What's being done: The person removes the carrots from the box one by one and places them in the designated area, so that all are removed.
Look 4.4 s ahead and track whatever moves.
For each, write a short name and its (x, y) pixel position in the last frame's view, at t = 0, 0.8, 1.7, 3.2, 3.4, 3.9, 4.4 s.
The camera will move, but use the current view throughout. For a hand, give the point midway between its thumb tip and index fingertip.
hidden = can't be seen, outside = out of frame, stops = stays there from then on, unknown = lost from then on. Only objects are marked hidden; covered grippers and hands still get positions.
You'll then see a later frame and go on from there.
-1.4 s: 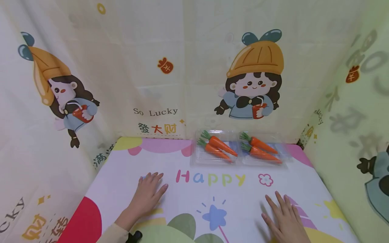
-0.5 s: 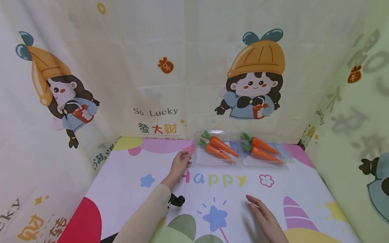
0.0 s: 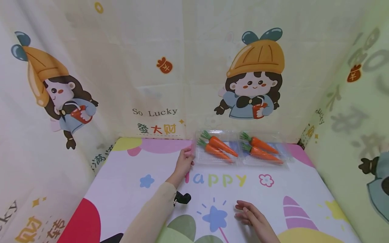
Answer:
clear plastic clamshell box: (215, 148) (210, 163) (207, 196) (210, 199) (210, 199) (209, 198) (209, 196)
orange carrot with green top: (220, 145) (213, 159) (212, 193) (215, 197) (215, 197) stops
orange carrot with green top: (216, 153) (208, 167) (205, 201) (209, 205) (208, 205) (207, 204) (210, 203)
left hand: (191, 153) (182, 169) (174, 208) (175, 213) (174, 212) (175, 219) (177, 217)
right hand: (241, 207) (244, 207) (242, 219) (244, 229) (244, 226) (242, 219) (242, 213)

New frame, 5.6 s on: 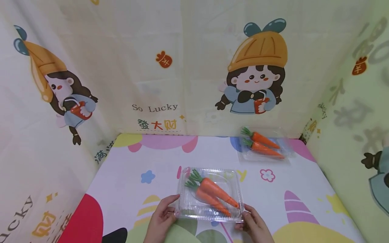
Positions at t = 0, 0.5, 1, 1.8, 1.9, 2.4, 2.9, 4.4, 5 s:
left hand: (178, 207) (178, 206) (178, 206) (177, 205) (177, 205) (177, 205) (177, 205) (177, 170) (183, 178)
right hand: (241, 210) (243, 214) (245, 216) (243, 220) stops

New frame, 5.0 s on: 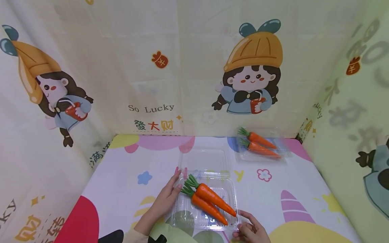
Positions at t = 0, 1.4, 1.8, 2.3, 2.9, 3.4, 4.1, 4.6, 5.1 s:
orange carrot with green top: (213, 197) (213, 197) (211, 197) (209, 196) (208, 195) (212, 188) (217, 189) (226, 191) (237, 194)
left hand: (180, 179) (175, 203) (174, 200) (174, 196) stops
right hand: (239, 223) (225, 203) (208, 201) (207, 199) (207, 197) (211, 187) (219, 183) (229, 185) (240, 188)

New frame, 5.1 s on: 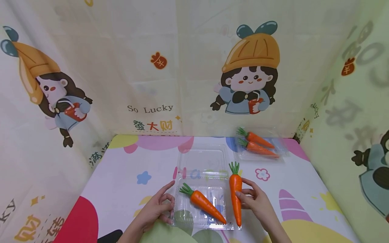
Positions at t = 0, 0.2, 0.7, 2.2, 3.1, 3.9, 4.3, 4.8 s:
orange carrot with green top: (236, 193) (239, 194) (245, 197) (251, 199) stops
right hand: (239, 188) (242, 188) (247, 192) (254, 192) (241, 186) (204, 208) (200, 206) (201, 205)

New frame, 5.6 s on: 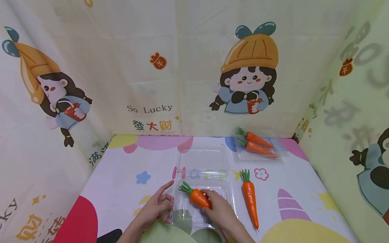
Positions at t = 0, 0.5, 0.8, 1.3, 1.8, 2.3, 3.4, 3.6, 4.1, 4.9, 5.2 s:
orange carrot with green top: (204, 202) (205, 195) (208, 191) (212, 190) (220, 189) (232, 189) (264, 194) (266, 195) (265, 198) (261, 199) (261, 199)
left hand: (173, 196) (172, 196) (172, 196) (172, 196) (172, 196) (172, 196) (172, 196) (172, 196) (173, 196) (171, 198) (163, 196)
right hand: (201, 203) (203, 197) (206, 189) (212, 184) (219, 184) (232, 184) (266, 191) (267, 192) (266, 195) (264, 194) (268, 193)

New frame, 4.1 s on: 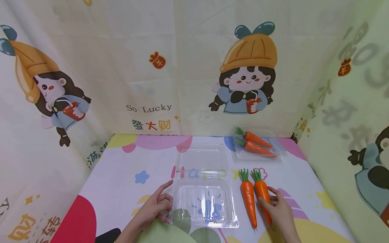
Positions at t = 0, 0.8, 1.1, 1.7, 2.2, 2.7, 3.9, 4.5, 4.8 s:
clear plastic clamshell box: (202, 193) (201, 194) (193, 194) (181, 190) (182, 189) (182, 188) (148, 182) (139, 180) (139, 180)
clear plastic box with two carrots: (257, 144) (257, 144) (257, 144) (257, 144) (257, 144) (256, 144) (242, 145) (226, 146) (217, 149)
left hand: (171, 196) (169, 197) (162, 195) (149, 193) (204, 211) (214, 219) (176, 208) (166, 204) (174, 196)
right hand: (265, 194) (263, 193) (266, 192) (271, 191) (277, 174) (278, 154) (262, 155) (244, 156) (235, 159)

